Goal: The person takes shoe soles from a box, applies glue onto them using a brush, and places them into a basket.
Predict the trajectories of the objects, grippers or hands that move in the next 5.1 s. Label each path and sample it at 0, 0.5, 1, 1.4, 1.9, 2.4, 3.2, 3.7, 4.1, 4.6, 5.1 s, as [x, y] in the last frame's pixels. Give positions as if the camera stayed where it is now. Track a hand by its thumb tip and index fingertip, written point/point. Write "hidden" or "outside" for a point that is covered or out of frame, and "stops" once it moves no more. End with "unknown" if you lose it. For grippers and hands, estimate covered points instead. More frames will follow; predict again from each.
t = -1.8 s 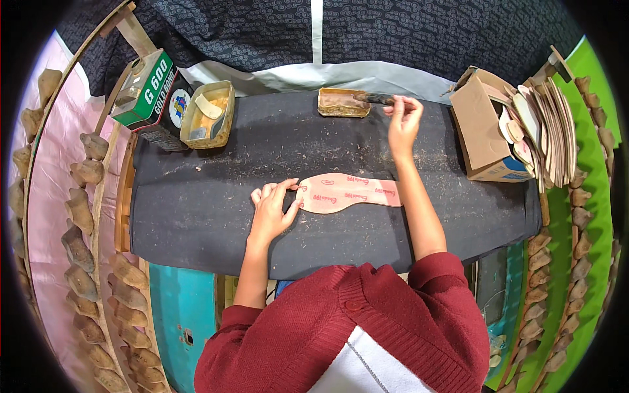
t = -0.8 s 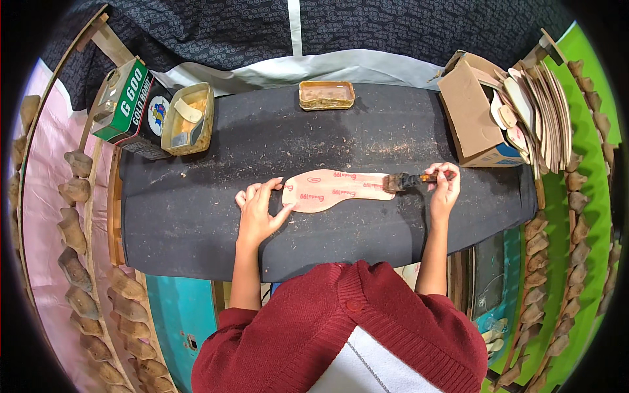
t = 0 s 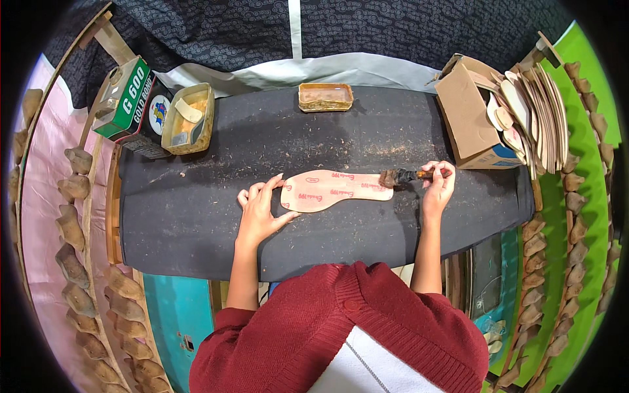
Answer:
pink shoe insole with red print: [336, 188] [336, 188] hidden hidden hidden [336, 188] [327, 185] [318, 180] [309, 179] stops
dark glue brush: [410, 176] [401, 177] [398, 177] [414, 180] [404, 193] [406, 195] [351, 86] [358, 85] [365, 135] [376, 187] [376, 181]
right hand: [437, 167]/[437, 165] [429, 171]/[427, 169] [427, 174]/[427, 172] [440, 178]/[440, 176] [417, 200]/[423, 196] [426, 198]/[429, 196] [367, 75]/[368, 76] [382, 79]/[381, 77] [407, 123]/[403, 120] [397, 181]/[405, 178] [402, 177]/[410, 174]

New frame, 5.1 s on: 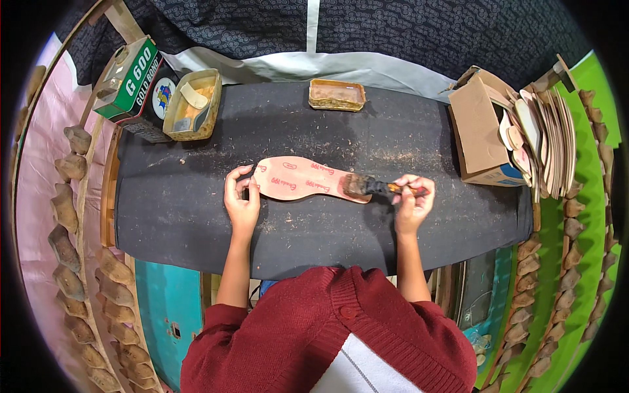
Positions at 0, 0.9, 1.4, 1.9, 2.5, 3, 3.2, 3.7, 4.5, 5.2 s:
dark glue brush: [380, 188] [390, 193] [378, 198] [385, 193] [397, 193] [402, 186] [403, 183] [399, 190] [404, 178] [405, 173]
right hand: [407, 187]/[416, 184] [413, 188]/[419, 186] [403, 196]/[408, 194] [416, 190]/[420, 185] [421, 187]/[427, 183] [428, 181]/[433, 176] [428, 180]/[433, 175] [430, 181]/[434, 176] [434, 175]/[439, 172] [433, 172]/[436, 169]

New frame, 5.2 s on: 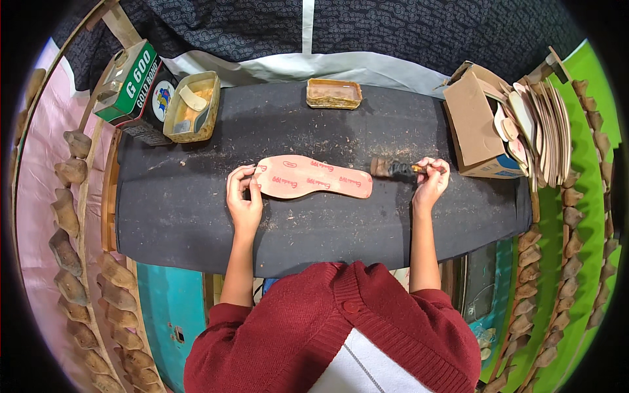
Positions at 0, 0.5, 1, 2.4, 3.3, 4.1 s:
pink shoe insole with red print: [313, 177] [314, 176] [314, 176] [312, 177] [307, 170] [304, 206]
dark glue brush: [404, 168] [398, 163] [393, 160] [361, 95] [372, 94] [372, 94]
left hand: [254, 181]/[251, 171] [253, 180]/[250, 170] [254, 180]/[251, 171] [252, 180]/[249, 171] [244, 171]/[235, 160] [258, 169]/[221, 140]
right hand: [431, 166]/[435, 162] [424, 161]/[428, 158] [420, 159]/[424, 156] [383, 95]/[386, 93] [403, 97]/[400, 101] [345, 139]/[336, 134]

